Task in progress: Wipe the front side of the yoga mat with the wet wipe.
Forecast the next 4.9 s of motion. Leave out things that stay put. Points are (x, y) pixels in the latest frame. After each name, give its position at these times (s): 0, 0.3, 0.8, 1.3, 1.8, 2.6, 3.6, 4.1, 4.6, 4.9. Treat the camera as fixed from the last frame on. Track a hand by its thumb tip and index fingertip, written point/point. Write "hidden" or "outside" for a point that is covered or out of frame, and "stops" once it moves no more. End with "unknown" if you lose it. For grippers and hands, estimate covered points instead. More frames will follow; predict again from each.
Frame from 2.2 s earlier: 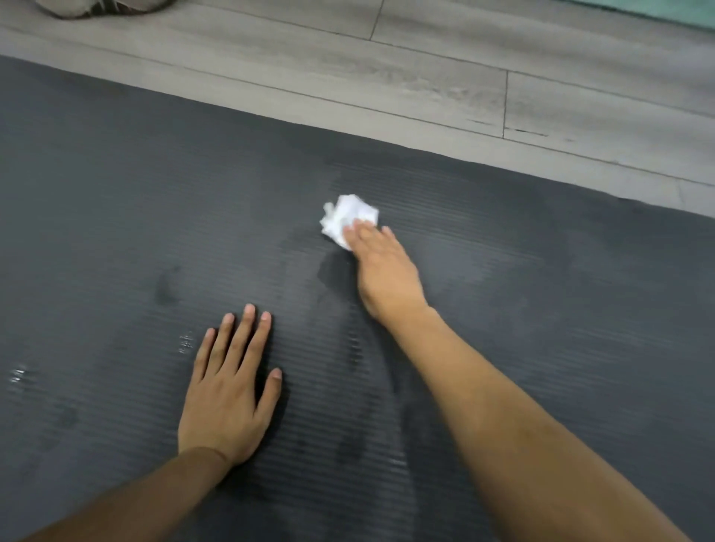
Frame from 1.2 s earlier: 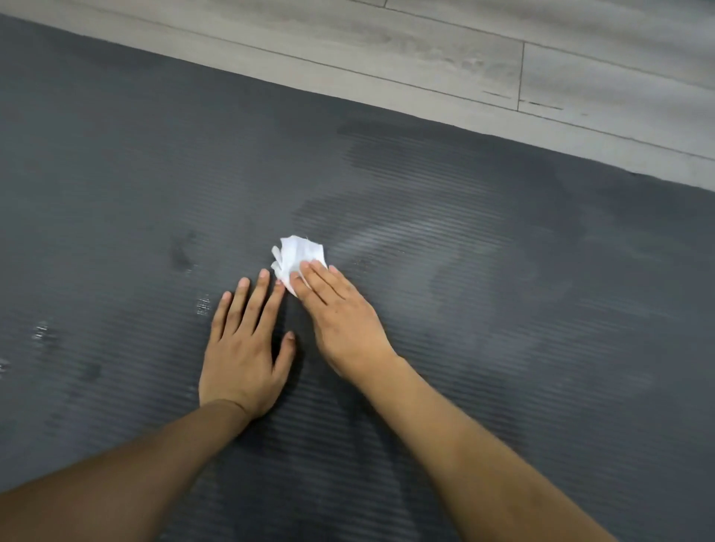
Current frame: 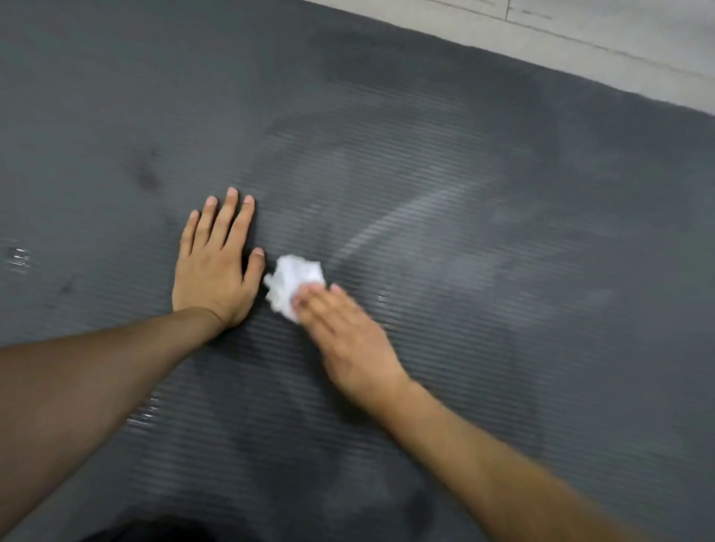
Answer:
crumpled white wet wipe: (293, 283) (468, 240) (387, 315) (399, 263) (493, 422) (437, 496) (87, 487) outside (127, 403) (242, 399)
left hand: (254, 250)/(241, 199) (255, 246)/(242, 198) (275, 315)/(271, 280) (244, 356)/(282, 290) (198, 340)/(238, 282) (129, 404)/(170, 351) (90, 386)/(128, 356) (74, 373)/(108, 344) (46, 359)/(83, 329) (25, 334)/(53, 304)
right hand: (326, 341)/(305, 310) (487, 289)/(476, 255) (451, 354)/(434, 318) (402, 320)/(402, 282) (476, 481)/(481, 432) (380, 522)/(413, 479) outside/(136, 517) outside (70, 465)/(110, 413) (206, 456)/(243, 414)

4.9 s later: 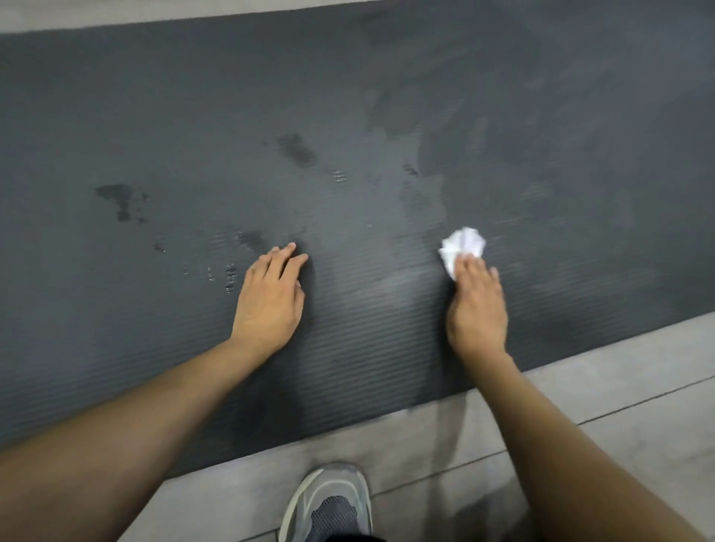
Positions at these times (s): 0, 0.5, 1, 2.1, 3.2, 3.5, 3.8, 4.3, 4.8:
crumpled white wet wipe: (461, 248) (298, 274) (283, 246) (402, 149) (430, 142) (296, 193) (413, 121) (377, 107) (368, 86)
left hand: (289, 287)/(297, 259) (260, 280)/(271, 247) (257, 281)/(267, 255) (259, 285)/(267, 258) (280, 198)/(265, 166) (272, 194)/(264, 165) (271, 194)/(260, 162) (268, 196)/(245, 168) (268, 196)/(245, 168)
right hand: (461, 293)/(462, 264) (352, 295)/(339, 268) (302, 287)/(284, 262) (416, 166)/(405, 156) (440, 167)/(433, 149) (313, 199)/(301, 195) (412, 138)/(392, 133) (377, 125)/(370, 115) (361, 99)/(358, 99)

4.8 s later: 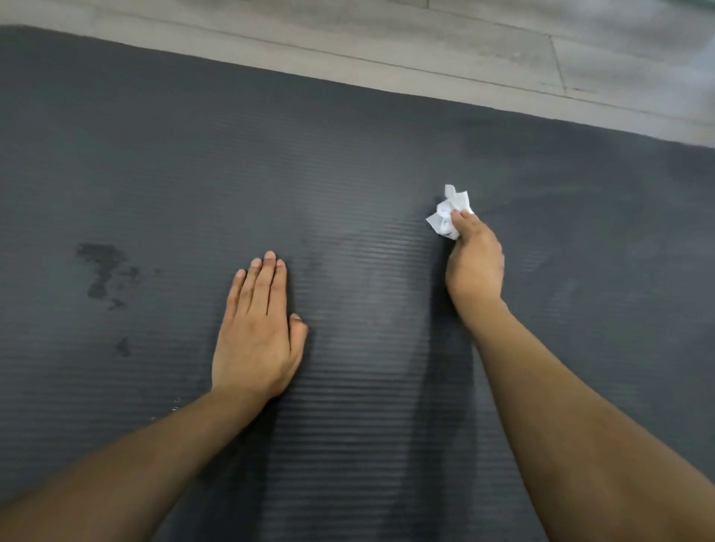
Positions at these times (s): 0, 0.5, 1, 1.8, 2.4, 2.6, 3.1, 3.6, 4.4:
crumpled white wet wipe: (450, 211) (444, 191) (485, 173) (385, 160) (322, 138) (492, 109) (368, 89) (354, 128) (403, 156)
left hand: (289, 314)/(272, 266) (293, 304)/(279, 271) (368, 234)/(368, 192) (369, 235)/(367, 195) (368, 236)/(366, 201) (370, 235)/(368, 194) (369, 236)/(368, 194) (372, 235)/(371, 198) (271, 250)/(257, 206)
right hand: (438, 225)/(433, 218) (454, 204)/(438, 196) (500, 184)/(477, 179) (405, 170)/(389, 163) (348, 151)/(326, 143) (494, 132)/(484, 119) (407, 100)/(391, 89) (385, 138)/(366, 127) (393, 174)/(399, 177)

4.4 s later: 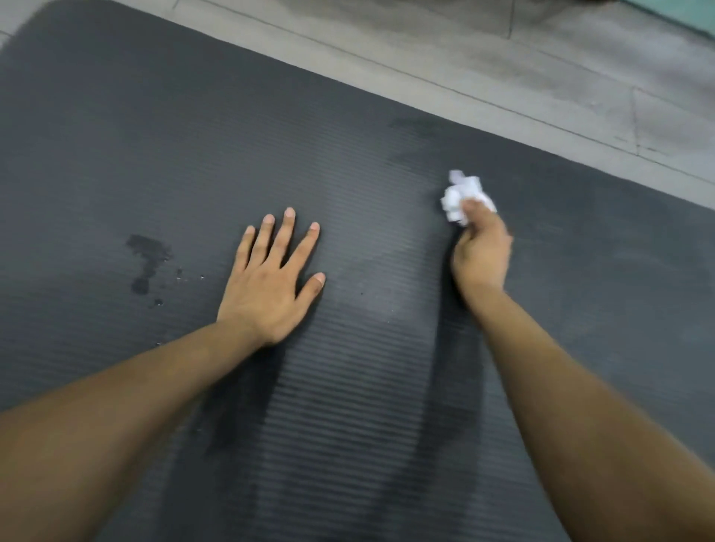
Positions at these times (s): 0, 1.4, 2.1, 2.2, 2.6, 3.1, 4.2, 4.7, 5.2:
crumpled white wet wipe: (465, 197) (379, 98) (340, 188) (413, 150) (364, 206) (279, 303) (301, 439) (309, 403) (487, 468)
left hand: (316, 273)/(309, 224) (306, 266)/(304, 220) (307, 266)/(306, 223) (307, 265)/(306, 222) (299, 276)/(302, 230) (187, 466)/(178, 403) outside/(127, 470) outside/(224, 481) outside/(223, 479)
right hand: (451, 214)/(454, 215) (383, 124)/(369, 116) (377, 190)/(360, 178) (426, 167)/(415, 154) (387, 230)/(369, 209) (327, 314)/(305, 293) (319, 474)/(305, 442) (317, 447)/(309, 413) (471, 492)/(461, 451)

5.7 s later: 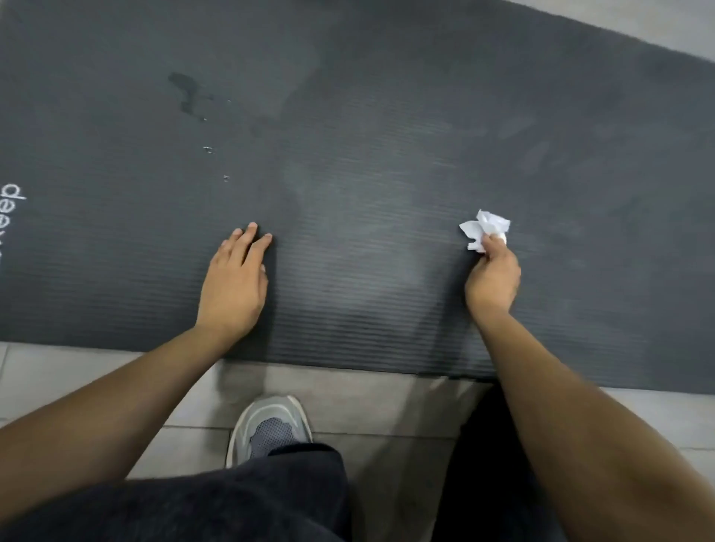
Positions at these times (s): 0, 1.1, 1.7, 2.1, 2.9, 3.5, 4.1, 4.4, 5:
crumpled white wet wipe: (485, 229) (332, 241) (295, 183) (213, 284) (271, 89) outside outside outside outside
left hand: (255, 269)/(261, 238) (223, 279)/(210, 244) (176, 286)/(164, 252) (177, 286)/(166, 251) (187, 156)/(181, 129) (196, 11)/outside (198, 36)/(182, 13) (195, 19)/outside (134, 42)/(120, 4)
right hand: (474, 248)/(462, 234) (354, 258)/(338, 240) (318, 203)/(305, 189) (242, 285)/(220, 278) (293, 117)/(276, 85) outside outside outside outside

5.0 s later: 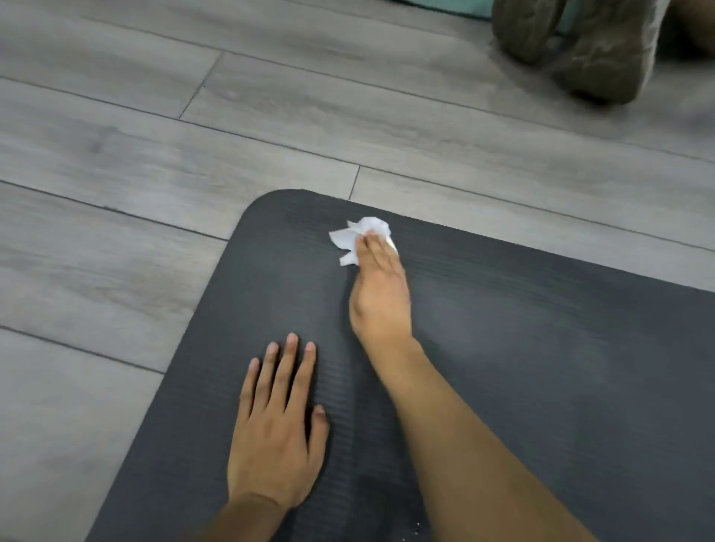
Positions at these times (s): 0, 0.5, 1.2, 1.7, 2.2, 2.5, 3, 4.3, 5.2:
crumpled white wet wipe: (363, 238) (574, 313) (386, 284) (395, 283) (439, 313) (553, 358) (239, 308) (354, 420) (519, 520)
left hand: (314, 408)/(305, 350) (315, 408)/(306, 349) (315, 404)/(303, 347) (319, 406)/(305, 350) (302, 417)/(302, 357) (277, 471)/(281, 403) (276, 467)/(278, 403) (277, 469)/(276, 405) (270, 473)/(268, 409)
right hand: (357, 271)/(350, 240) (572, 362)/(568, 319) (424, 326)/(417, 295) (390, 329)/(401, 295) (460, 367)/(452, 324) (538, 403)/(533, 350) (280, 345)/(274, 309) (369, 473)/(365, 416) outside/(497, 507)

